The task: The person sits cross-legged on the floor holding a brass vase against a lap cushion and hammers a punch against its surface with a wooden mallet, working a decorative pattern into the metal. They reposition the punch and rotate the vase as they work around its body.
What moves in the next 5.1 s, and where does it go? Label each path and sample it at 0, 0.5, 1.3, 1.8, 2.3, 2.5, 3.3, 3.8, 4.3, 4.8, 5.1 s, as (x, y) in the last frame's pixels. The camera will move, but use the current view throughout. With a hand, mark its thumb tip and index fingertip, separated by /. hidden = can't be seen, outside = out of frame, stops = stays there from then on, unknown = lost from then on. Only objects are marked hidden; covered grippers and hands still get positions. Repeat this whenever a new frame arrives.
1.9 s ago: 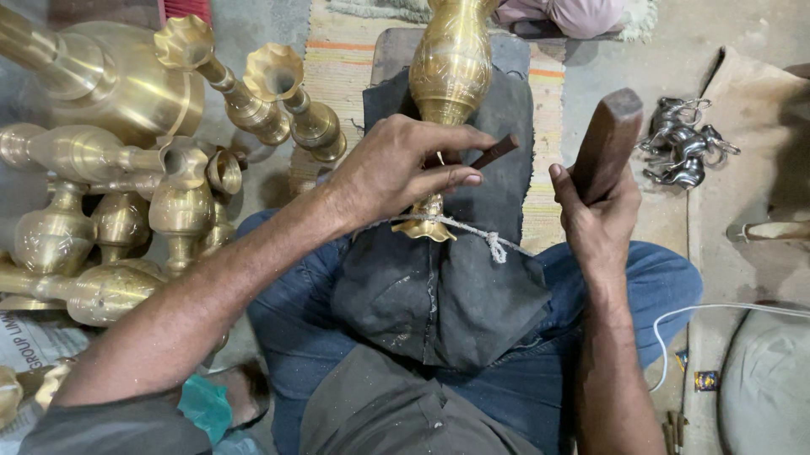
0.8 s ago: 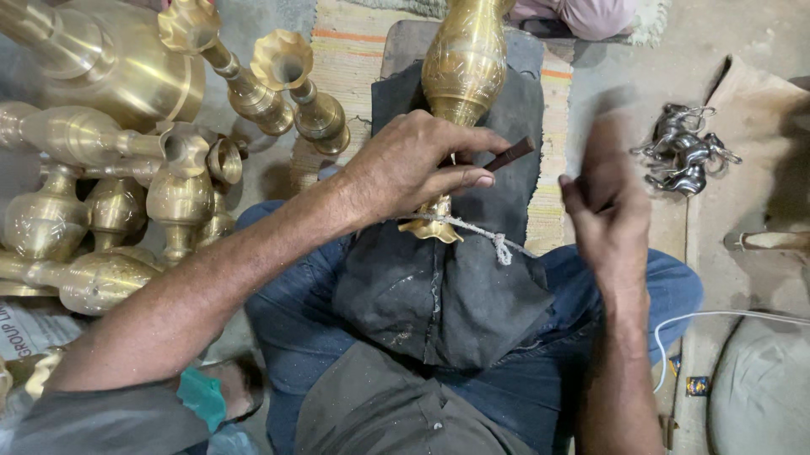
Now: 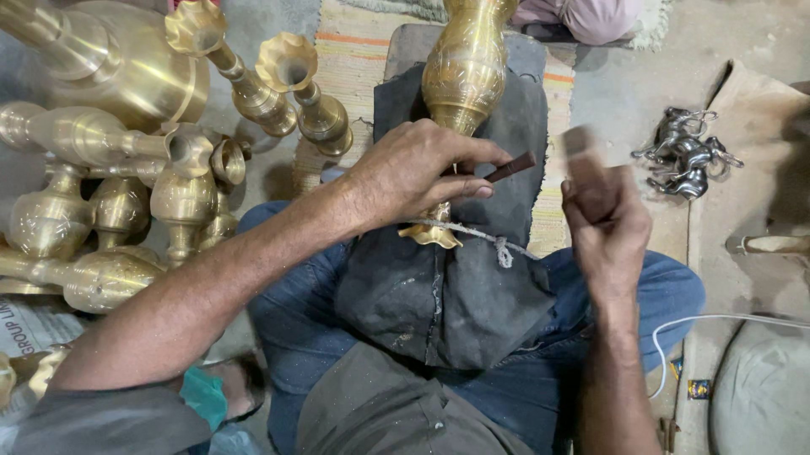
wooden mallet: (590, 177) (625, 168) (634, 180) (603, 190) (642, 172) (577, 188) (674, 159) (638, 166) (553, 181) (568, 181) (636, 130)
dark metal punch: (499, 173) (498, 176) (489, 170) (486, 178) (482, 180) (480, 182) (466, 181) (465, 183) (456, 183) (451, 183) (448, 184)
left hand: (493, 199)/(506, 162) (491, 200)/(507, 166) (475, 196)/(494, 159) (477, 202)/(500, 166) (469, 203)/(493, 166) (468, 207)/(494, 168) (456, 200)/(478, 159) (454, 205)/(479, 167) (443, 204)/(468, 165) (439, 206)/(466, 167) (432, 203)/(459, 169)
right hand: (560, 193)/(582, 194) (568, 195)/(586, 199) (580, 186)/(589, 199) (573, 189)/(597, 186) (579, 189)/(605, 182) (581, 192)/(605, 188) (584, 174)/(601, 180) (587, 188)/(615, 187) (564, 181)/(588, 172) (583, 188)/(605, 174) (576, 179)/(595, 177)

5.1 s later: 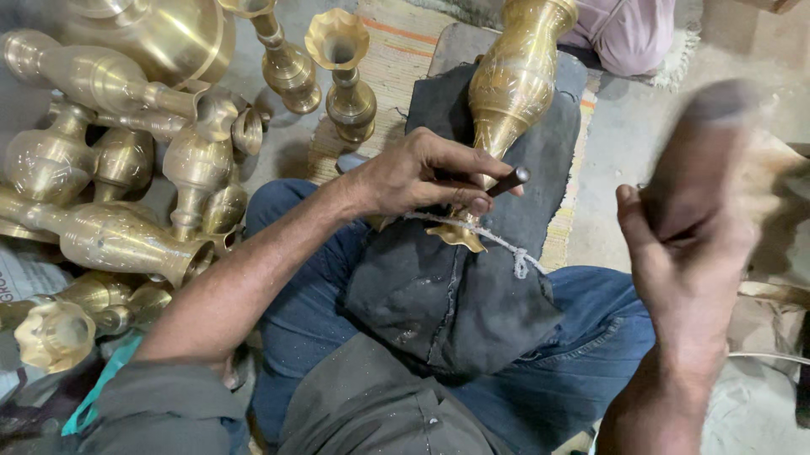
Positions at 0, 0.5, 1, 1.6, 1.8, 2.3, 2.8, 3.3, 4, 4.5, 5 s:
wooden mallet: (694, 164) (592, 193) (585, 188) (474, 264) (481, 249) (470, 256) (474, 251) (490, 234) (500, 218) (631, 115) (588, 28)
dark metal punch: (497, 188) (488, 185) (475, 183) (425, 130) (419, 128) (443, 133) (438, 160) (443, 182) (422, 219) (449, 180) (450, 194)
left hand: (479, 205)/(511, 176) (466, 198)/(497, 169) (460, 197)/(487, 172) (432, 147)/(435, 118) (430, 150)/(432, 121) (454, 157)/(454, 127) (449, 182)/(445, 153) (447, 202)/(444, 165) (421, 225)/(419, 199) (447, 195)/(446, 172) (452, 206)/(445, 185)
right hand: (624, 202)/(644, 203) (617, 195)/(645, 191) (588, 193)/(623, 183) (483, 275)/(481, 237) (480, 265)/(493, 232) (483, 267)/(493, 234) (482, 266)/(499, 242) (488, 257)/(512, 226) (484, 246)/(510, 226) (565, 125)/(593, 90) (528, 24)/outside

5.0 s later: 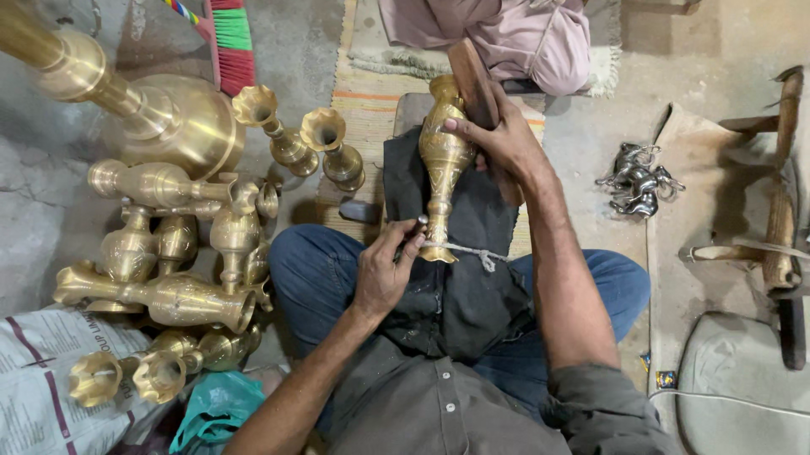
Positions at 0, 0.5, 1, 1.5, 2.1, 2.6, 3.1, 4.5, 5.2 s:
engraved brass vase: (444, 164) (447, 181) (442, 184) (442, 186) (440, 189) (438, 203) (433, 244) (430, 274) (427, 278)
wooden mallet: (482, 107) (480, 123) (479, 125) (480, 130) (476, 129) (476, 145) (476, 149) (474, 176) (528, 178)
dark metal punch: (418, 229) (419, 250) (412, 279) (414, 286) (407, 214) (402, 253) (406, 257) (434, 175) (481, 199)
knotted white cord: (480, 253) (480, 253) (481, 263) (480, 264) (483, 264) (482, 270) (475, 272) (488, 243) (483, 245)
left hand: (420, 237)/(414, 222) (423, 258)/(420, 243) (417, 292)/(421, 268) (416, 296)/(425, 273) (408, 226)/(407, 207) (421, 259)/(409, 247) (434, 261)/(425, 251) (446, 189)/(441, 156) (478, 211)/(483, 185)
right hand: (439, 118)/(465, 73) (447, 140)/(464, 110) (446, 150)/(472, 104) (446, 153)/(472, 106) (446, 158)/(473, 104) (447, 163)/(468, 119) (432, 164)/(447, 167) (453, 202)/(457, 182) (525, 214)/(546, 165)

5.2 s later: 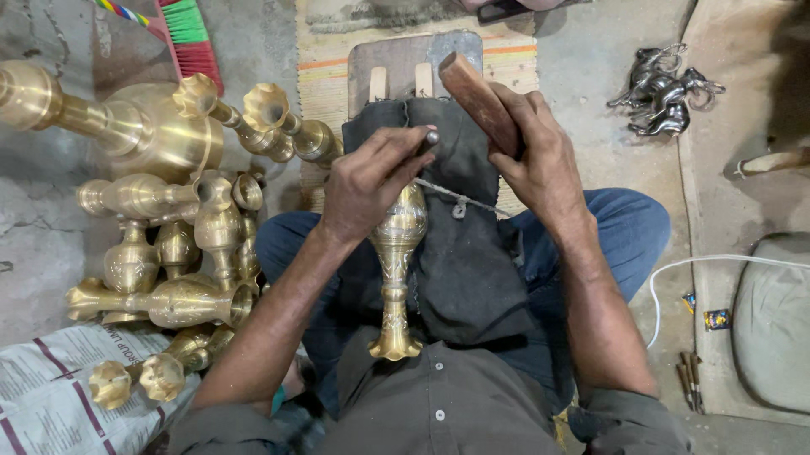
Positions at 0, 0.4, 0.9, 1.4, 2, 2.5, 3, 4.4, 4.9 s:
wooden mallet: (485, 107) (490, 121) (490, 120) (502, 117) (501, 126) (489, 143) (494, 148) (523, 127) (474, 146)
right hand: (493, 153)/(501, 86) (508, 151)/(514, 93) (498, 142)/(516, 112) (515, 139)/(529, 116) (514, 138)/(525, 108) (510, 149)/(519, 125) (511, 153)/(521, 132) (497, 149)/(520, 133) (493, 156)/(510, 137)

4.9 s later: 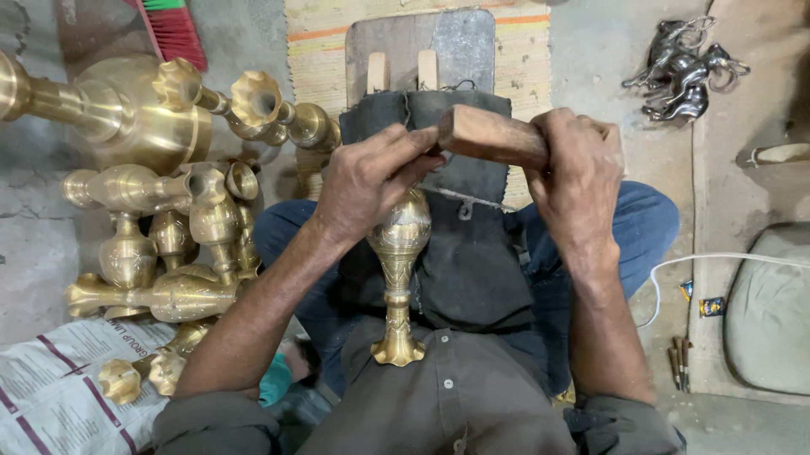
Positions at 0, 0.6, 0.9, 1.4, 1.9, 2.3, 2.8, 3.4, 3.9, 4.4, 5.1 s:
wooden mallet: (504, 139) (500, 137) (529, 128) (514, 129) (512, 134) (513, 134) (528, 111) (504, 121) (510, 134) (501, 135) (504, 128)
dark metal punch: (433, 149) (434, 145) (439, 141) (438, 141) (438, 144) (440, 144) (392, 124) (408, 153) stops
left hand: (438, 168)/(439, 131) (438, 164)/(440, 130) (435, 165)/(442, 127) (435, 165)/(443, 126) (435, 166)/(444, 129) (436, 167)/(446, 128) (411, 151)/(409, 116) (416, 169)/(407, 139) (420, 168)/(414, 141) stops
right hand: (525, 150)/(549, 130) (526, 153)/(544, 130) (527, 151)/(543, 130) (526, 154)/(545, 129) (520, 153)/(543, 136) (520, 153)/(542, 136) (525, 145)/(551, 118) (524, 128)/(530, 105) (531, 132)/(538, 114) stops

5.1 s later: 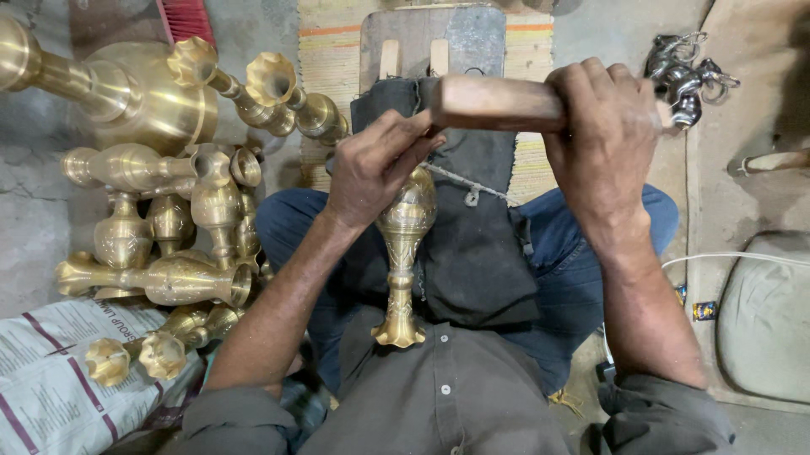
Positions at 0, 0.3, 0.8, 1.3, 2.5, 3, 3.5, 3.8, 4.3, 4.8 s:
wooden mallet: (525, 105) (532, 82) (515, 103) (526, 111) (518, 88) (517, 74) (537, 64) (498, 104) (518, 87) (494, 104)
right hand: (547, 113)/(560, 93) (542, 113)/(563, 91) (547, 111)/(559, 94) (542, 120)/(559, 95) (525, 108)/(550, 93) (534, 109)/(552, 90) (519, 103)/(550, 86) (522, 114)/(546, 92) (519, 119)/(545, 99) (521, 117)/(542, 99)

